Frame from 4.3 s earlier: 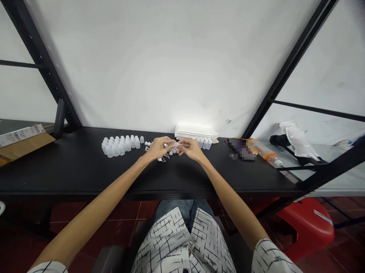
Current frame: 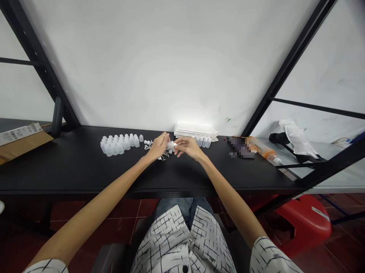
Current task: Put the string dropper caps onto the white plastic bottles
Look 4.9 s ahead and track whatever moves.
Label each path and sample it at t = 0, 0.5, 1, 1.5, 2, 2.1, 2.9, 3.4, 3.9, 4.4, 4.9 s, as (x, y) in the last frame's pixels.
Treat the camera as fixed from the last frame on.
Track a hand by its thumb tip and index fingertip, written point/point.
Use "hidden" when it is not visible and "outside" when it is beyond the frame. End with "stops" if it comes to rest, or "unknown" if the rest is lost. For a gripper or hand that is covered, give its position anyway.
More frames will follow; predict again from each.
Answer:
left hand: (169, 134)/(169, 143) (170, 135)/(169, 143) (169, 135)/(170, 141) (169, 135)/(170, 141) (169, 135)/(169, 141) (169, 136)/(169, 141) (167, 133)/(170, 138) (176, 141)/(175, 143) (175, 141)/(175, 139) (175, 142)/(175, 142) (175, 143)/(176, 143)
right hand: (173, 147)/(175, 145) (173, 148)/(174, 145) (174, 140)/(176, 148) (174, 142)/(175, 147) (174, 142)/(175, 149) (173, 145)/(174, 148) (182, 142)/(181, 145) (181, 136)/(180, 137) (180, 138)/(181, 139) (178, 140)/(178, 141) (178, 141)/(177, 142)

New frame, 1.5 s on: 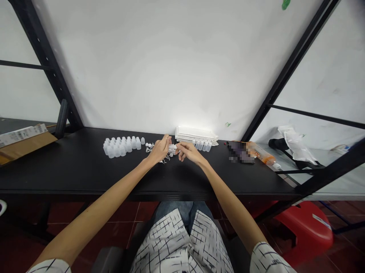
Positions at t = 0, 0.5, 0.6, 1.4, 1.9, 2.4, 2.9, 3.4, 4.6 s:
left hand: (171, 138)/(171, 144) (170, 139)/(171, 144) (170, 139)/(170, 144) (169, 136)/(171, 142) (178, 145)/(176, 147) (176, 145)/(176, 142) (177, 146)/(177, 145) stops
right hand: (175, 146)/(176, 151) (175, 146)/(176, 152) (174, 148)/(175, 151) (183, 146)/(182, 148) (183, 139)/(182, 141) (181, 141)/(182, 143) (180, 144)/(180, 145) (179, 145)/(179, 146) (178, 149)/(178, 145)

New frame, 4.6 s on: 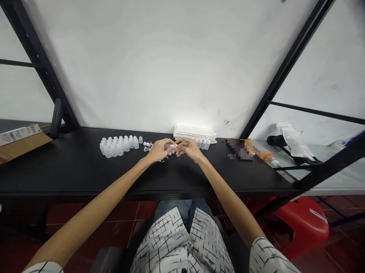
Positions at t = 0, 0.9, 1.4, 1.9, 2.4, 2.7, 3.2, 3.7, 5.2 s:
translucent white plastic bottle: (168, 146) (172, 143) (178, 142) (199, 144) (213, 146) (212, 147) (211, 146) (211, 147) hidden
white string cap: (176, 146) (176, 142) (184, 139) (202, 140) (217, 140) (214, 141) (212, 141) (212, 141) hidden
white dropper nozzle: (173, 146) (174, 142) (182, 140) (201, 141) (215, 141) (213, 142) (212, 142) (212, 143) hidden
left hand: (174, 147)/(175, 146) (174, 142)/(175, 141) (175, 144)/(175, 143) (171, 147)/(171, 149) (170, 145)/(169, 148) (170, 145)/(169, 148) (170, 145)/(169, 148) (168, 144)/(167, 146) (163, 139)/(162, 140)
right hand: (176, 147)/(176, 143) (176, 140)/(178, 143) (186, 135)/(186, 139) (228, 136)/(225, 136) (219, 139)/(219, 141) (215, 140)/(215, 141) (214, 139)/(214, 140) (215, 139)/(213, 140) (200, 136)/(198, 138)

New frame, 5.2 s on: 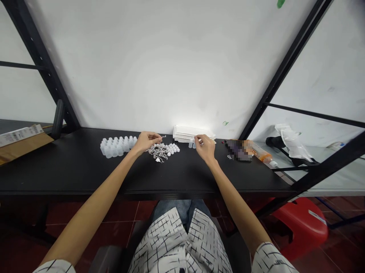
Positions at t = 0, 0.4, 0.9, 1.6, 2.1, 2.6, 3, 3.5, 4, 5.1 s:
white string cap: (162, 137) (168, 140) (171, 144) (178, 144) (179, 143) (180, 141) (180, 141) (183, 138) (179, 140) (180, 141)
translucent white plastic bottle: hidden hidden hidden hidden hidden (144, 143) (151, 137) (175, 141) (174, 145) (176, 145)
left hand: (162, 140)/(161, 141) (168, 141)/(167, 142) (173, 146)/(171, 145) (143, 136)/(137, 139) (147, 140)/(145, 140) (152, 146)/(150, 146) (156, 137)/(155, 136) (178, 138)/(181, 139) (177, 144)/(181, 141) (178, 145)/(182, 138)
right hand: (199, 137)/(196, 139) (170, 145)/(169, 145) (169, 148)/(169, 149) (180, 145)/(177, 147) (181, 144)/(179, 145) (182, 142)/(181, 144) (181, 141)/(181, 143) (187, 135)/(186, 137) (179, 139)/(181, 140) (180, 144)/(180, 140)

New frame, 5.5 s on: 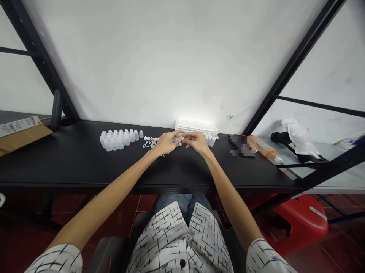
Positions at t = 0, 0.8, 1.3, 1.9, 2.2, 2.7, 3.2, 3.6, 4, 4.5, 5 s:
white string cap: (182, 136) (180, 137) (181, 137) (182, 138) (183, 139) (182, 139) (182, 138) (175, 127) (176, 127) hidden hidden
translucent white plastic bottle: (177, 140) (175, 139) (176, 139) (177, 139) (178, 140) (176, 140) (178, 139) (172, 132) (172, 132) (175, 137) (178, 139)
white dropper nozzle: hidden hidden hidden hidden hidden hidden hidden hidden hidden (184, 148) (185, 137)
left hand: (179, 141)/(184, 132) (180, 135)/(182, 138) (183, 139)/(184, 137) (182, 138)/(182, 139) (182, 140)/(183, 138) (179, 140)/(182, 139) (179, 139)/(183, 139) (176, 133)/(175, 126) (176, 134)/(177, 124) (180, 139)/(178, 135) (182, 142)/(178, 139)
right hand: (182, 140)/(182, 137) (180, 137)/(181, 137) (181, 138)/(184, 138) (182, 137)/(182, 137) (182, 139)/(182, 138) (182, 140)/(182, 139) (183, 138)/(184, 137) (187, 136)/(185, 135) (184, 143)/(179, 141) (185, 146)/(182, 145) (185, 136)/(186, 138)

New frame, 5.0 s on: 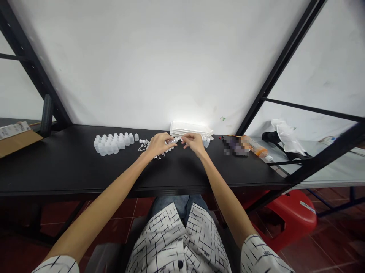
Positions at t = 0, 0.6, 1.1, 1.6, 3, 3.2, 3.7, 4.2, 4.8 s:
right hand: (180, 138)/(181, 140) (179, 139)/(179, 138) (178, 137)/(182, 146) (179, 136)/(180, 139) (181, 134)/(184, 147) (180, 135)/(181, 143) stops

